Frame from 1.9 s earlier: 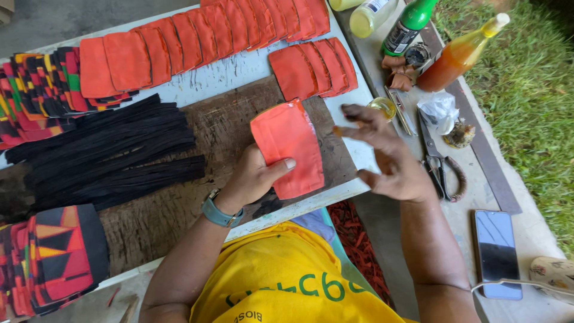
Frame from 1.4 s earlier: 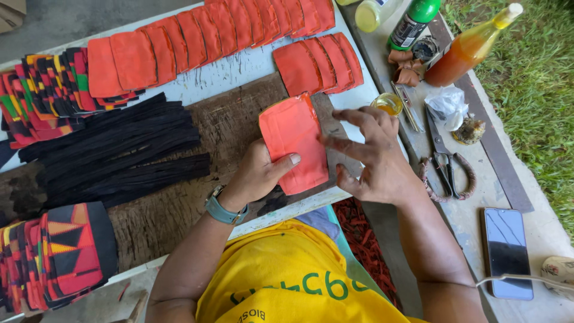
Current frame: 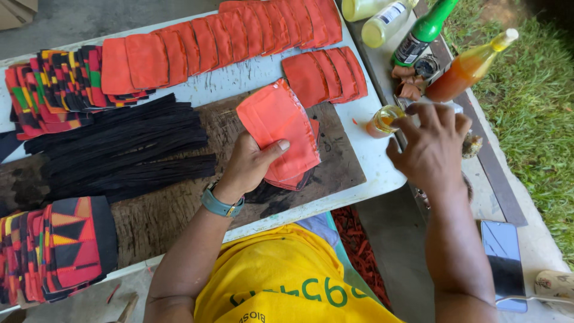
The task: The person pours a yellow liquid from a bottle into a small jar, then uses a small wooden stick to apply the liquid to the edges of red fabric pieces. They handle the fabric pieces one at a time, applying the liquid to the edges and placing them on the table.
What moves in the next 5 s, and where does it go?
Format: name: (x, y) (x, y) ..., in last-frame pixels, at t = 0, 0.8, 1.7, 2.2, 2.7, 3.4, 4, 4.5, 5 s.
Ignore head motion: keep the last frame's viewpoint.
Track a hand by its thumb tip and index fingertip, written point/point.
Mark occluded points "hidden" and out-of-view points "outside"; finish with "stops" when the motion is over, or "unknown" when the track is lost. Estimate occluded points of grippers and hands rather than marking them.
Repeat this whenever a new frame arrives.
red fabric piece: (279, 131) (304, 147) (279, 120) (272, 112) (275, 113) (269, 107) (294, 76) (296, 81) (301, 77)
red fabric piece: (292, 179) (292, 179) (292, 179) (292, 179) (292, 179) (292, 179) (292, 179) (292, 179) (304, 142)
left hand: (285, 144)/(284, 127) (304, 160)/(307, 139) (307, 152)/(307, 136) (302, 146)/(299, 130) (300, 143)/(301, 129) (264, 127)/(267, 109) (286, 80)/(280, 60) (289, 88)/(276, 64) (295, 138)/(288, 107)
right hand: (389, 141)/(390, 124) (354, 184)/(340, 144) (329, 166)/(346, 125) (334, 184)/(331, 146) (326, 182)/(320, 146) (354, 162)/(354, 134) (353, 171)/(360, 141) (372, 152)/(384, 126) (387, 138)/(392, 118)

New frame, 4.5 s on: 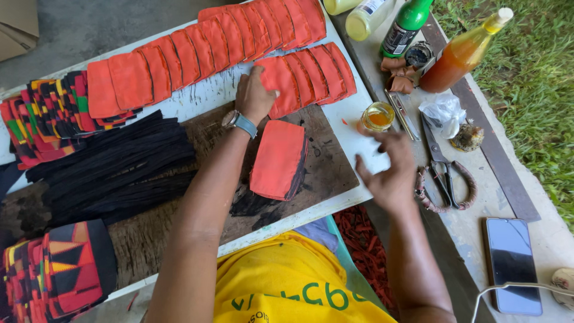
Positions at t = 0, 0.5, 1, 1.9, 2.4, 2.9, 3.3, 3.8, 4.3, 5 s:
red fabric piece: (279, 86) (258, 92) stops
red fabric piece: (277, 160) (280, 157) (276, 154) (280, 190) (276, 189) (270, 172) (277, 173) (289, 166) (286, 170) (292, 170)
left hand: (275, 93)/(260, 69) (280, 147)/(271, 116) (276, 140)/(263, 115) (290, 167)/(293, 137) (285, 164)/(289, 138) (277, 151)/(274, 123) (274, 179)/(285, 156) (300, 192)/(301, 163) (293, 188)/(293, 154) (295, 190)/(302, 162)
right hand: (358, 158)/(368, 131) (375, 140)/(379, 119) (383, 143)/(385, 115) (353, 172)/(330, 155) (347, 179)/(318, 154) (365, 167)/(353, 145) (382, 139)/(382, 117) (380, 144)/(380, 124) (392, 156)/(388, 125) (346, 188)/(320, 139)

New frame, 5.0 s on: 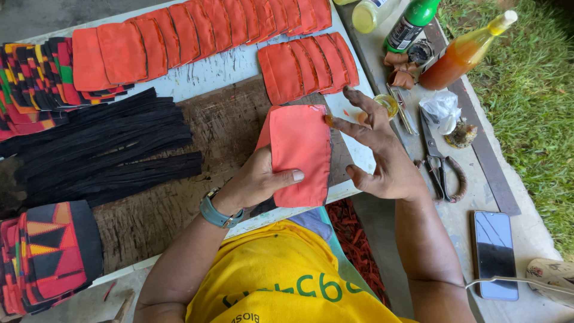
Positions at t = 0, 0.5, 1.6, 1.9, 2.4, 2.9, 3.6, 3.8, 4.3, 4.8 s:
red fabric piece: (300, 155) (299, 150) (290, 142) (291, 139) (283, 129) (275, 123) (273, 116) (273, 117) (279, 120) (279, 110)
left hand: (300, 176)/(307, 149) (299, 171)/(305, 138) (296, 164)/(299, 138) (294, 161)/(297, 140) (291, 150)/(292, 130) (286, 142)/(286, 130) (283, 136)/(283, 121) (284, 133)/(283, 115) (288, 137)/(287, 123) (291, 131)/(290, 126)
right hand: (352, 175)/(331, 124) (350, 177)/(333, 144) (339, 171)/(325, 140) (341, 171)/(323, 148) (332, 193)/(319, 144) (331, 179)/(319, 147) (367, 149)/(369, 133) (389, 126)/(390, 113) (361, 158)/(353, 127) (342, 179)/(329, 146)

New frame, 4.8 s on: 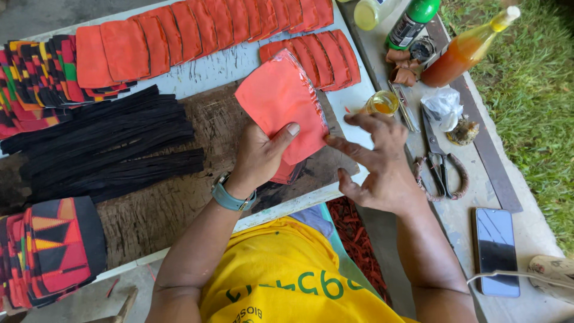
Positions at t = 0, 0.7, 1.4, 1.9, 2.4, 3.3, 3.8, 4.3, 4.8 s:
red fabric piece: (283, 107) (280, 105) (230, 87) (270, 70) (281, 70) stops
red fabric piece: (284, 172) (284, 172) (284, 172) (284, 172) (284, 172) (317, 142) (304, 131) (290, 160) (291, 172)
left hand: (295, 128)/(294, 123) (294, 124)/(292, 117) (235, 93)/(229, 68) (270, 68)/(256, 49) (278, 84)/(259, 60) (296, 136)/(282, 108) (290, 118)/(280, 103) (302, 151)/(311, 125) (305, 166)/(315, 134)
right hand: (346, 177)/(334, 143) (339, 186)/(337, 151) (345, 168)/(351, 130) (332, 175)/(337, 142) (388, 126)/(396, 97) (401, 139)/(408, 108) (397, 126)/(418, 95) (332, 143)/(346, 96) (360, 145)/(344, 129)

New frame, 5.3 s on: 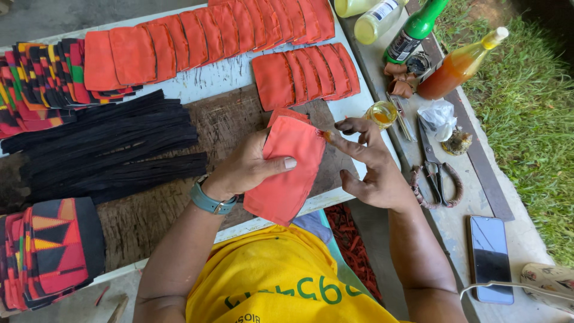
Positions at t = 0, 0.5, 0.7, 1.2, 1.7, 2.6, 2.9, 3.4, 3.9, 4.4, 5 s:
red fabric piece: (284, 170) (285, 162) (287, 160) (286, 147) (290, 128) (271, 109) (286, 122) (301, 132) (302, 125) (297, 117) (283, 106)
left hand: (292, 164)/(301, 132) (293, 157)/(298, 131) (293, 154)/(295, 124) (291, 138)/(290, 117) (301, 159)/(303, 144) (289, 138)/(285, 115) (295, 153)/(296, 132) (303, 157)/(306, 138) (307, 152)/(309, 134) (305, 143)/(304, 130) (300, 132)/(302, 123)
right hand: (346, 179)/(330, 142) (348, 177)/(320, 158) (341, 190)/(325, 158) (325, 203)/(329, 173) (336, 185)/(331, 137) (338, 173)/(325, 155) (391, 135)/(389, 120) (384, 138)/(383, 117) (364, 163)/(339, 144) (361, 166)/(338, 151) (336, 181)/(332, 143)

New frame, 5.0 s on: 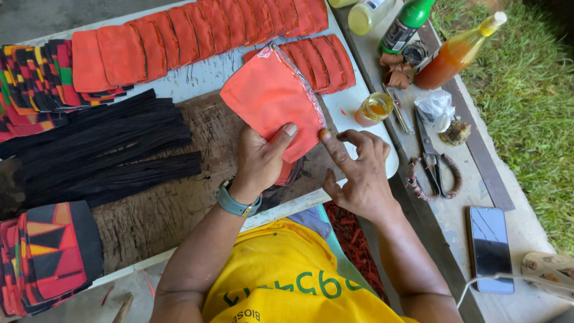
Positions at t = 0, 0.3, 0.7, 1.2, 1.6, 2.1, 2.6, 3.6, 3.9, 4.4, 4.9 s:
red fabric piece: (274, 102) (231, 83) (249, 81) (256, 82) stops
red fabric piece: (285, 173) (285, 173) (285, 173) (285, 173) (287, 146) (293, 167) (290, 180) (288, 163) (282, 158) (302, 151) (305, 145)
left hand: (293, 128)/(294, 119) (242, 99)/(237, 83) (249, 85)/(235, 62) (274, 111)/(257, 78) (286, 132)/(274, 104) (295, 152)/(301, 126) (304, 164)/(307, 138) (293, 147)/(292, 116) (282, 171)/(287, 137) (300, 161)/(298, 128) (302, 154)/(299, 123)
right hand: (332, 176)/(326, 138) (350, 175)/(353, 143) (341, 179)/(346, 144) (379, 127)/(384, 102) (374, 134)/(378, 112) (389, 147)/(388, 120) (353, 164)/(334, 137) (354, 166)/(340, 151) (386, 127)/(383, 112) (362, 164)/(352, 124) (349, 170)/(337, 139)

